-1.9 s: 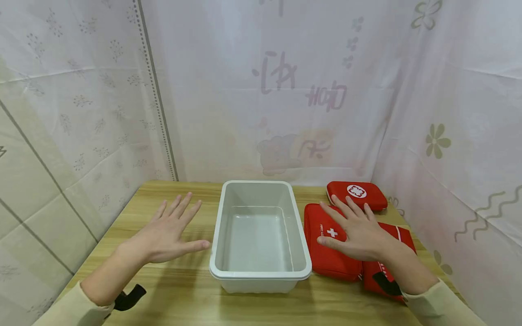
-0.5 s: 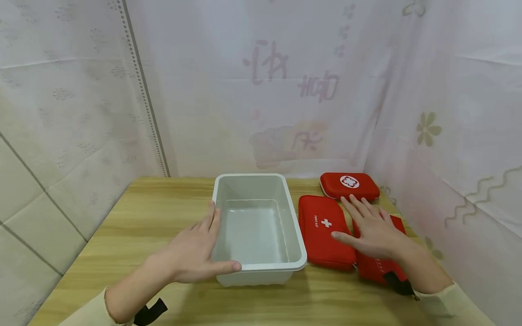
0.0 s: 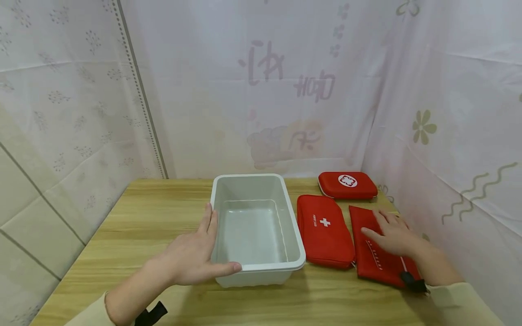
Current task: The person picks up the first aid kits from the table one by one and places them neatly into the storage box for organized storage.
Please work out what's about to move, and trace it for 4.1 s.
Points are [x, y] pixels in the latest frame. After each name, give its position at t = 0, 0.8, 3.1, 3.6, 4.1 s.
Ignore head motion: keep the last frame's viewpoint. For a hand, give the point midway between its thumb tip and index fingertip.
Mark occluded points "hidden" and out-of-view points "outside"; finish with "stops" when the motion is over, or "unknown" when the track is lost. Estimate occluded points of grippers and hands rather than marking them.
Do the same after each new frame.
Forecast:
flat red pouch with white stripe: [383, 246] [386, 248] [389, 257] [388, 255] [389, 243]
right hand: [378, 222] [385, 238] [408, 235] [402, 232] [407, 221]

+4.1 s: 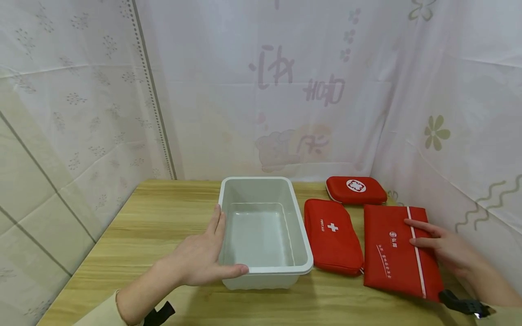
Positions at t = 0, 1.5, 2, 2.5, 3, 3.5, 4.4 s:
flat red pouch with white stripe: [400, 249] [381, 213] [366, 204] [345, 197] [318, 191] [279, 199] [254, 220]
right hand: [418, 228] [406, 193] [392, 183] [372, 173] [342, 166] [299, 170] [264, 192]

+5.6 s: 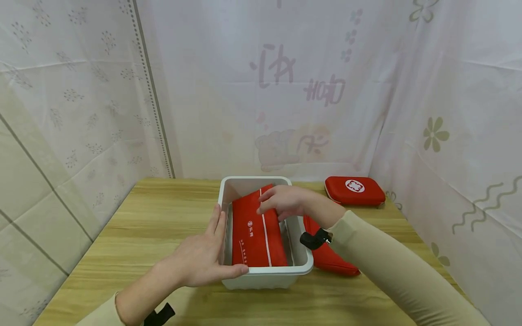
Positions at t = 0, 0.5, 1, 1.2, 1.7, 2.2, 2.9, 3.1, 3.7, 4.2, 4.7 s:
red zippered first aid bag with white cross: [331, 250] [331, 250] [331, 250] [331, 250] [331, 250] [337, 237] [340, 248] [343, 252] [346, 262] [346, 269] [344, 267]
right hand: [267, 207] [273, 201] [304, 184] [321, 185] [342, 209] [344, 221] [350, 233] [351, 235] [353, 242] [354, 246] [365, 235]

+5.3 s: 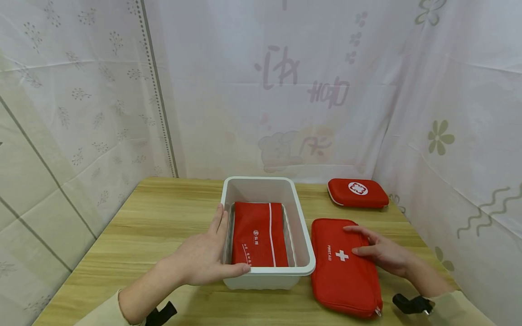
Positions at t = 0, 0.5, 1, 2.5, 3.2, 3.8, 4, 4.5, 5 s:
red zippered first aid bag with white cross: [344, 264] [347, 259] [350, 243] [353, 218] [320, 216] [290, 215] [283, 214] [268, 209] [259, 213]
right hand: [357, 238] [359, 232] [368, 218] [375, 193] [338, 186] [307, 184] [300, 183] [286, 178] [274, 181]

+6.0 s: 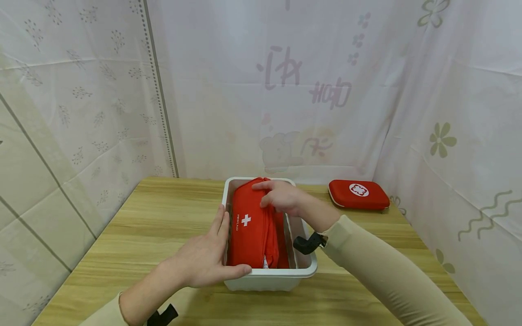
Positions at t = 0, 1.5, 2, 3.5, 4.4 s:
right hand: [265, 197] [279, 193] [283, 188] [337, 196] [349, 196]

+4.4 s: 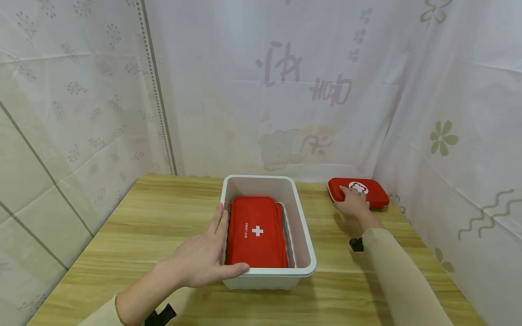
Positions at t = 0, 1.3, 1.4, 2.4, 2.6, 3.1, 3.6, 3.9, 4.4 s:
small red hard case with round white emblem: [358, 192] [338, 195] [337, 195] [331, 206] [330, 209] [330, 215] [331, 220] [332, 223] [334, 231]
right hand: [349, 195] [343, 209] [343, 210] [335, 221] [335, 224] [335, 232] [336, 239] [336, 243] [337, 250]

